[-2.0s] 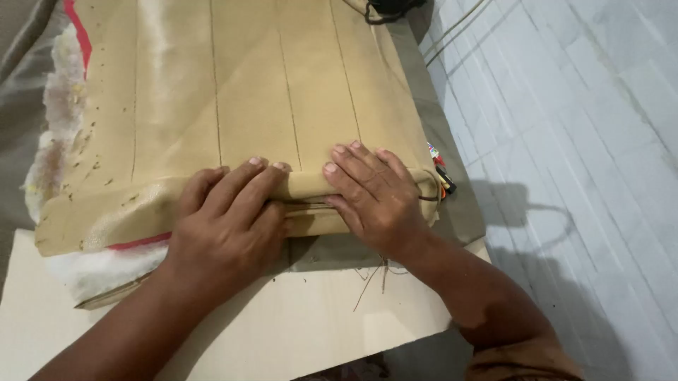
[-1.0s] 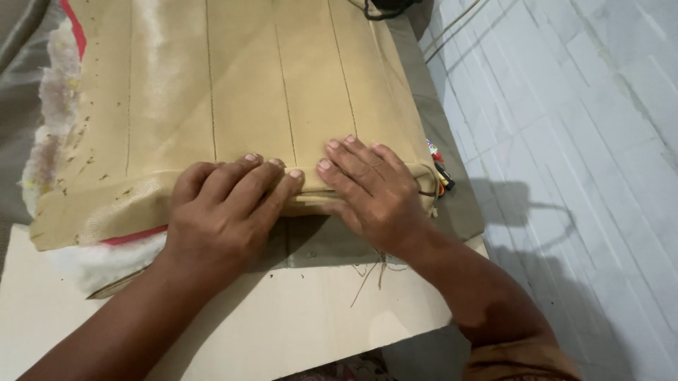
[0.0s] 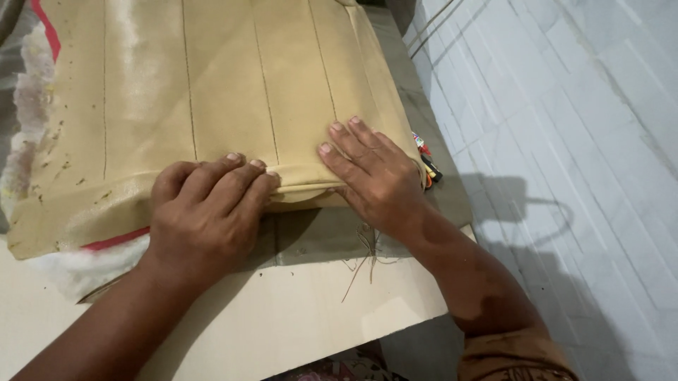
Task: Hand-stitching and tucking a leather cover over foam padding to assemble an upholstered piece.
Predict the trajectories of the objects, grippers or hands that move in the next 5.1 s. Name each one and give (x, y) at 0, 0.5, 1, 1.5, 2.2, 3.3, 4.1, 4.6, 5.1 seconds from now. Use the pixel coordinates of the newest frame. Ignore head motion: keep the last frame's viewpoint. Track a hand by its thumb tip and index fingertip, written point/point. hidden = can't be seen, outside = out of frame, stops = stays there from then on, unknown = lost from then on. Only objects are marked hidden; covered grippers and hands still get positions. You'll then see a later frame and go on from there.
left hand: (264, 181)/(273, 179) (267, 176)/(272, 164) (261, 172)/(272, 166) (265, 195)/(255, 207) (304, 209)/(254, 177) (196, 177)/(198, 163) (140, 180)/(153, 154) (282, 238)/(277, 194) (276, 217)/(267, 204)
right hand: (329, 179)/(322, 150) (341, 167)/(326, 149) (343, 158)/(325, 149) (344, 164)/(334, 160) (356, 172)/(352, 139) (349, 164)/(335, 148) (290, 183)/(297, 152) (303, 236)/(296, 238) (298, 200)/(303, 193)

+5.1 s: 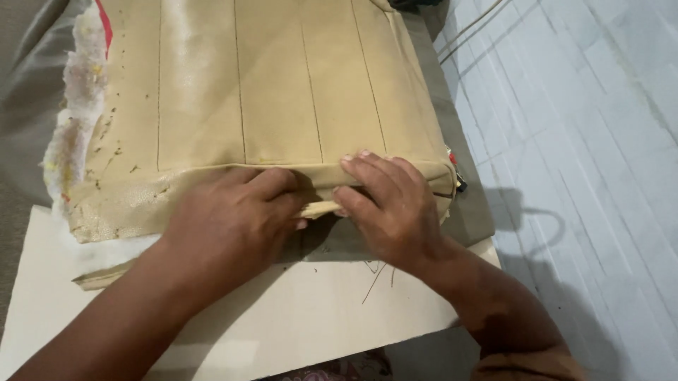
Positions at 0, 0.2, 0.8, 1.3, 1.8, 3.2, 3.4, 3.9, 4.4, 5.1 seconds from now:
tan leather cover with foam padding: (265, 89) (267, 87) (262, 92) (266, 89) (264, 89) (243, 121) (246, 117) (275, 101) (274, 72) (275, 80)
left hand: (312, 214)/(303, 201) (314, 199)/(290, 209) (292, 162)/(295, 168) (307, 164)/(299, 166) (307, 166)/(299, 167) (251, 225)/(238, 143) (278, 256)/(275, 171) (198, 148)/(132, 103) (220, 131)/(148, 81) (309, 216)/(307, 149)
right hand: (336, 200)/(340, 193) (330, 184)/(331, 179) (375, 206)/(396, 179) (389, 176)/(388, 187) (393, 183)/(396, 184) (406, 133)/(401, 123) (414, 134)/(405, 93) (426, 126)/(446, 95) (404, 125)/(421, 87) (399, 185)/(401, 186)

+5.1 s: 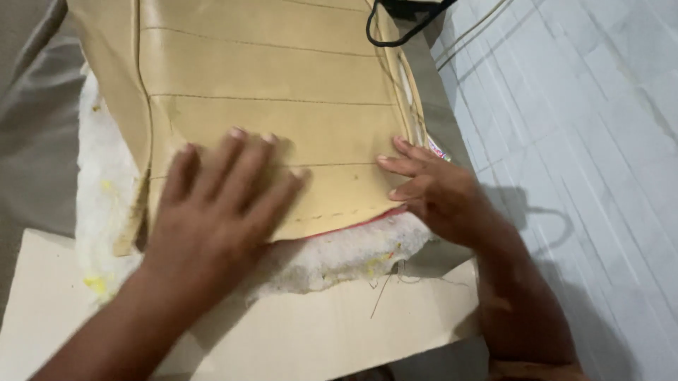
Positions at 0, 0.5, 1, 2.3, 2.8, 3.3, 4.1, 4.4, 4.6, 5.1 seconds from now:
tan leather cover with foam padding: (267, 93) (267, 89) (259, 84) (260, 77) (264, 78) (260, 108) stops
left hand: (304, 233)/(300, 165) (261, 204)/(290, 177) (280, 208)/(278, 185) (274, 249)/(269, 274) (274, 200)/(284, 205) (285, 254)/(272, 256) (313, 248)/(312, 211) (266, 215)/(277, 142) (253, 221)/(270, 141) (272, 242)/(267, 243)
right hand: (397, 197)/(399, 199) (282, 253)/(292, 251) (273, 228)/(258, 232) (349, 242)/(330, 240) (333, 210)/(341, 202) (334, 241)/(330, 239) (334, 202)/(346, 158) (359, 217)/(356, 155) (372, 203)/(359, 159) (357, 236)/(366, 227)

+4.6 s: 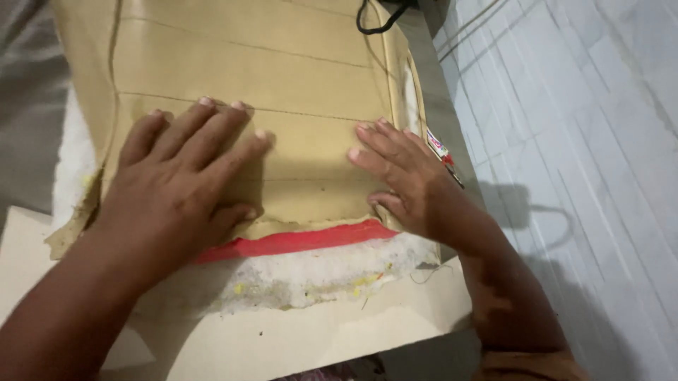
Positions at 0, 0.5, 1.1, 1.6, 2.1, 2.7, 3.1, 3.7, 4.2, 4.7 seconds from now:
tan leather cover with foam padding: (250, 102) (250, 103) (251, 101) (251, 98) (249, 97) (261, 92) (274, 91) (268, 98) (263, 101) (259, 105)
left hand: (248, 217)/(263, 137) (266, 238)/(262, 239) (263, 242)/(236, 232) (228, 205)/(239, 139) (230, 214)/(199, 108) (200, 149)/(126, 73) (219, 156)/(141, 72) (301, 239)/(317, 218) (302, 237)/(309, 226) (295, 227)/(286, 227)
right hand: (368, 198)/(354, 154) (352, 232)/(361, 223) (360, 228)/(378, 214) (355, 228)/(377, 130) (388, 217)/(401, 121) (416, 187)/(403, 121) (411, 181)/(416, 113) (346, 271)/(340, 263) (348, 230)/(341, 227) (335, 208)/(342, 203)

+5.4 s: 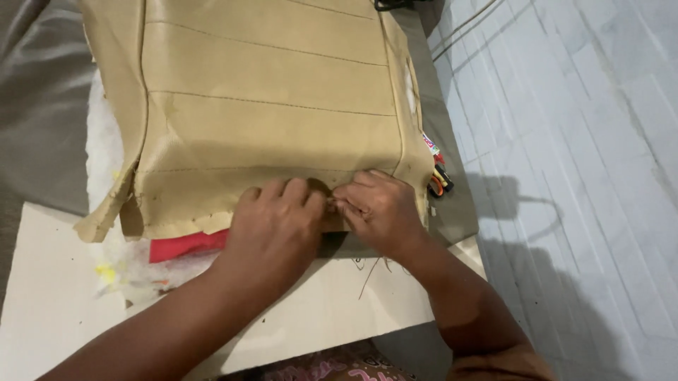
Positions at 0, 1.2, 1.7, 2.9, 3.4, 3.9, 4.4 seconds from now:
left hand: (322, 218)/(309, 208) (321, 205)/(318, 200) (322, 210)/(312, 211) (321, 220)/(311, 220) (322, 219)/(312, 223) (321, 214)/(307, 218) (318, 213)/(304, 219)
right hand: (330, 200)/(333, 200) (338, 204)/(341, 191) (352, 205)/(356, 195) (363, 192)/(362, 190) (361, 199)/(363, 203) (357, 204)/(359, 206) (337, 198)/(349, 192)

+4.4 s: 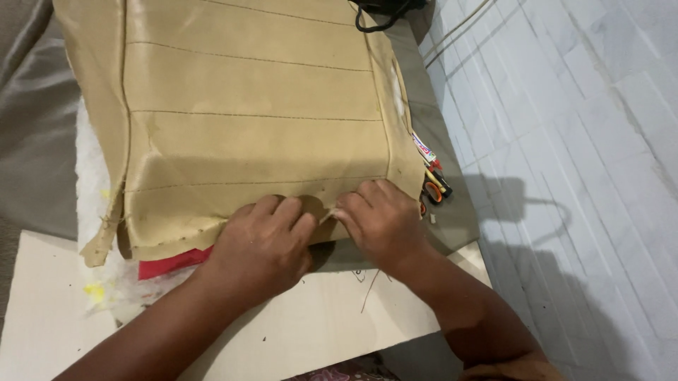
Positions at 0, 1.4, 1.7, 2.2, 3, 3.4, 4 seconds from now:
left hand: (314, 226)/(300, 232) (247, 212)/(246, 204) (253, 233)/(250, 206) (241, 227)/(231, 220) (281, 231)/(281, 221) (277, 223)/(274, 233) (278, 233)/(261, 256)
right hand: (333, 210)/(345, 202) (247, 246)/(264, 231) (258, 220)/(266, 218) (285, 219)/(282, 218) (305, 213)/(325, 230) (369, 207)/(377, 223) (366, 230)/(381, 241)

